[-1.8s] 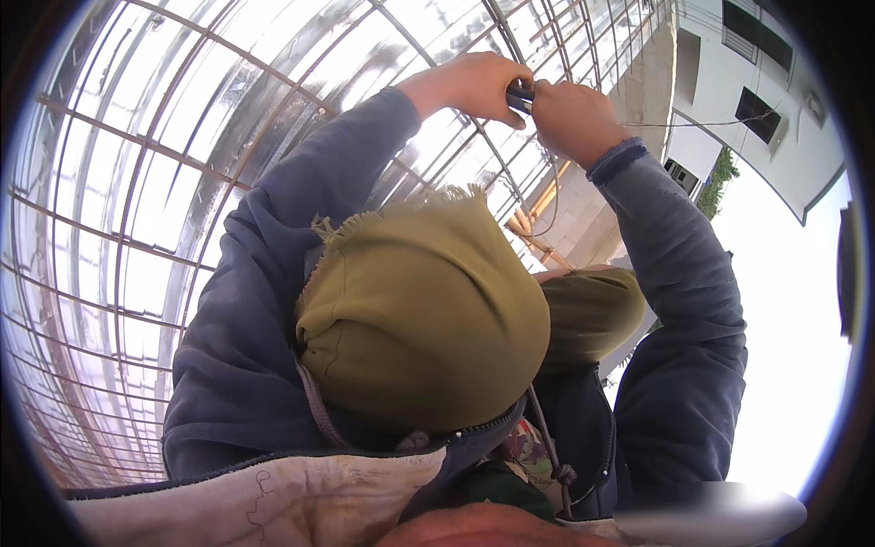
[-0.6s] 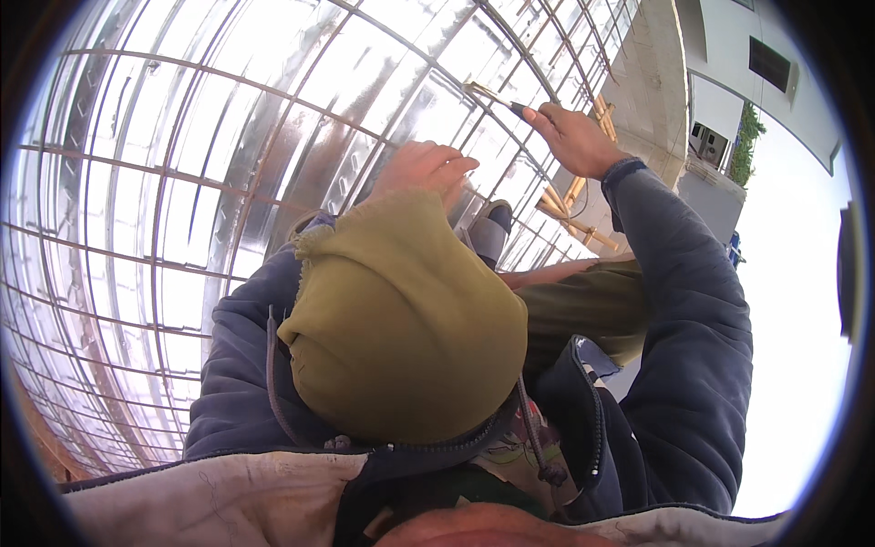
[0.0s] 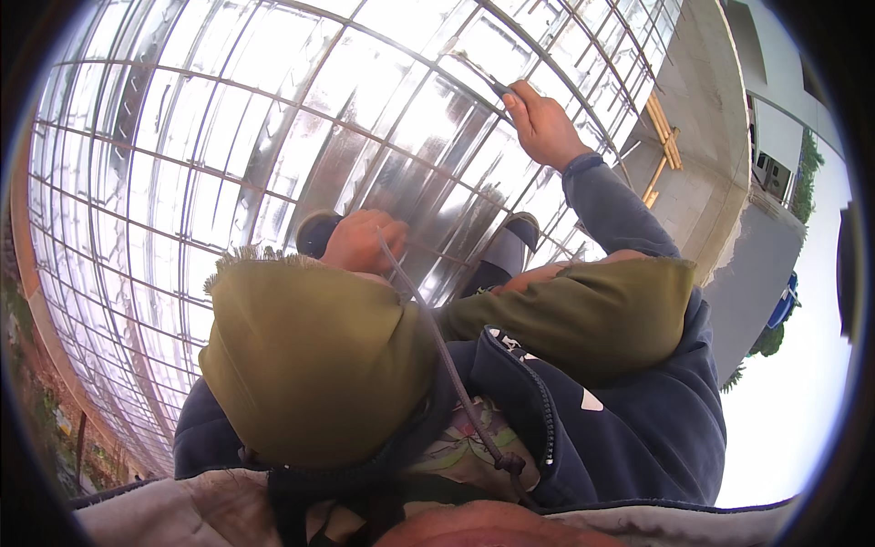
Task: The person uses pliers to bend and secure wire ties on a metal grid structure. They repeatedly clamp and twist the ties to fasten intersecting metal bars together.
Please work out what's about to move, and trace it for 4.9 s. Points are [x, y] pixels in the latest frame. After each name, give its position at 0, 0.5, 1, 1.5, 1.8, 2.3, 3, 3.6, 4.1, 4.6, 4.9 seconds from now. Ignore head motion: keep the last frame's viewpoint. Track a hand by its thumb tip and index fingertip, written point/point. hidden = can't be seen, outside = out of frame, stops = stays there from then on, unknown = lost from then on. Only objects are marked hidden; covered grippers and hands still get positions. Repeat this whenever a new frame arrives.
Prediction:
metal pliers with dark handles: [492, 82] [403, 37] [397, 37] [405, 144] [403, 123] [410, 146] [507, 179] hidden hidden hidden hidden
thin wire tie: hidden hidden hidden hidden [455, 170] [581, 224] [562, 212] [558, 212] [564, 205] [566, 212] [572, 213]
left hand: [399, 236]/[403, 229] [400, 234]/[402, 228] [403, 231]/[403, 223] [387, 118]/[401, 130] [382, 83]/[393, 96] [396, 160]/[400, 141] [543, 141]/[546, 131] [560, 182]/[547, 163] [548, 167]/[543, 150] [552, 179]/[557, 163] [570, 204]/[577, 200]
right hand: [503, 97]/[510, 105] [415, 36]/[432, 37] [414, 44]/[433, 56] [427, 175]/[417, 171] [474, 191]/[454, 187] [586, 243]/[582, 233] [563, 234]/[562, 220] [562, 229]/[560, 220] [564, 219]/[562, 215] [569, 230]/[567, 222] [579, 229]/[576, 222]

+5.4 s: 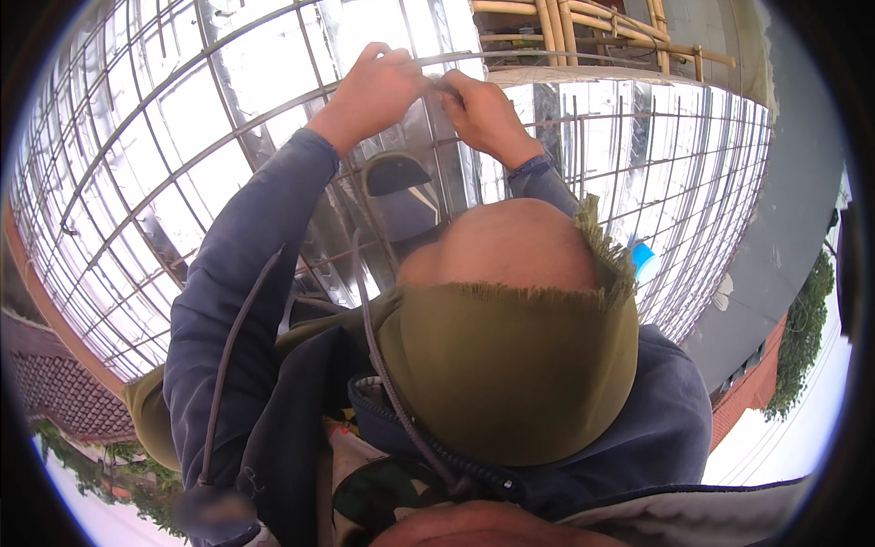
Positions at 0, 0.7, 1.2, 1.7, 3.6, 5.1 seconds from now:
thin wire tie: [433, 83] [423, 67] [424, 67] [429, 62] [429, 57] [417, 63]
left hand: [418, 88]/[422, 78] [394, 64]/[358, 70] [392, 66]/[365, 67] [391, 53]/[404, 41] [431, 67]/[414, 31] [253, 148]/[273, 125]
right hand: [447, 97]/[445, 88] [432, 70]/[430, 66] [436, 75]/[436, 72] [436, 77]/[437, 75] [441, 54]/[442, 48] [295, 183]/[304, 153]

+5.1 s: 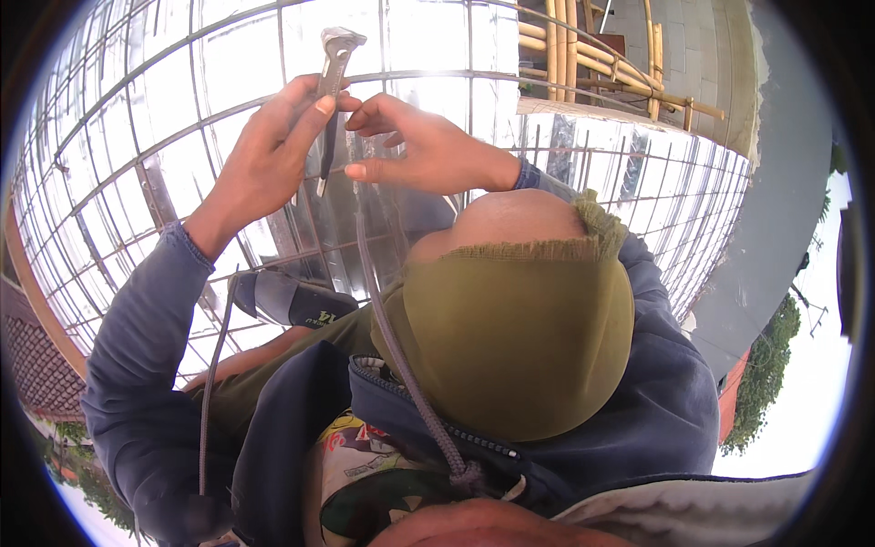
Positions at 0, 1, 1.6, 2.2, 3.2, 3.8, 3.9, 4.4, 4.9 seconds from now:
metal pliers with dark handles: [331, 93] [480, 96] [506, 86] [504, 81] [512, 83] [512, 91] [514, 93] [544, 105] [523, 95]
left hand: [321, 106]/[339, 92] [486, 121]/[487, 120] [519, 95]/[498, 119] [530, 96]/[512, 114] [506, 61]/[535, 75] [522, 102]/[531, 103] [522, 100]/[531, 102] [538, 104]/[536, 83] [544, 106]/[551, 83]
right hand: [362, 149]/[365, 127] [527, 115]/[534, 112] [541, 84]/[541, 76] [541, 78]/[541, 74] [541, 100]/[537, 76] [530, 122]/[544, 103] [537, 122]/[546, 106] [541, 117]/[544, 114] [570, 116]/[571, 99]

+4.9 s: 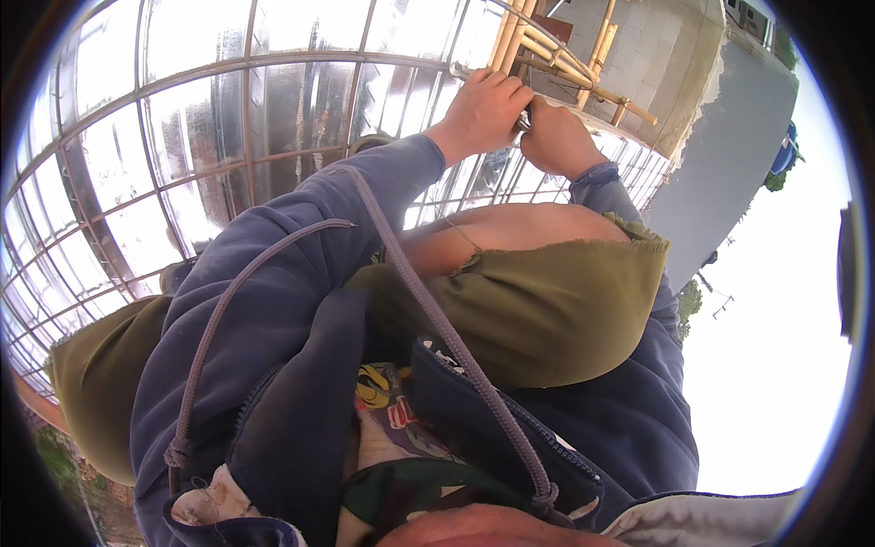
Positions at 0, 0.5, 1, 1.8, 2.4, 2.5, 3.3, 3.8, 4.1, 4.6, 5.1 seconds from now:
metal pliers with dark handles: [495, 98] [511, 96] [527, 94] [467, 69] [453, 201] [439, 209] [405, 203] [417, 218] [413, 208] stops
left hand: [514, 114]/[529, 97] [523, 92]/[520, 93] [522, 97]/[523, 81] [529, 79]/[521, 74] [443, 162]/[445, 153] [458, 134]/[436, 128] [685, 481]/[661, 438] [623, 222]/[595, 154] [441, 56]/[447, 33] [321, 46]/[324, 26] [240, 81]/[245, 64]
right hand: [535, 129]/[540, 112] [543, 101]/[545, 99] [542, 94]/[547, 84] [540, 75]/[541, 78] [456, 219]/[453, 224] [441, 228]/[440, 230] [418, 226]/[422, 220] [423, 244]/[431, 236] [483, 187]/[488, 188] [450, 156]/[456, 149] [425, 127]/[432, 122]

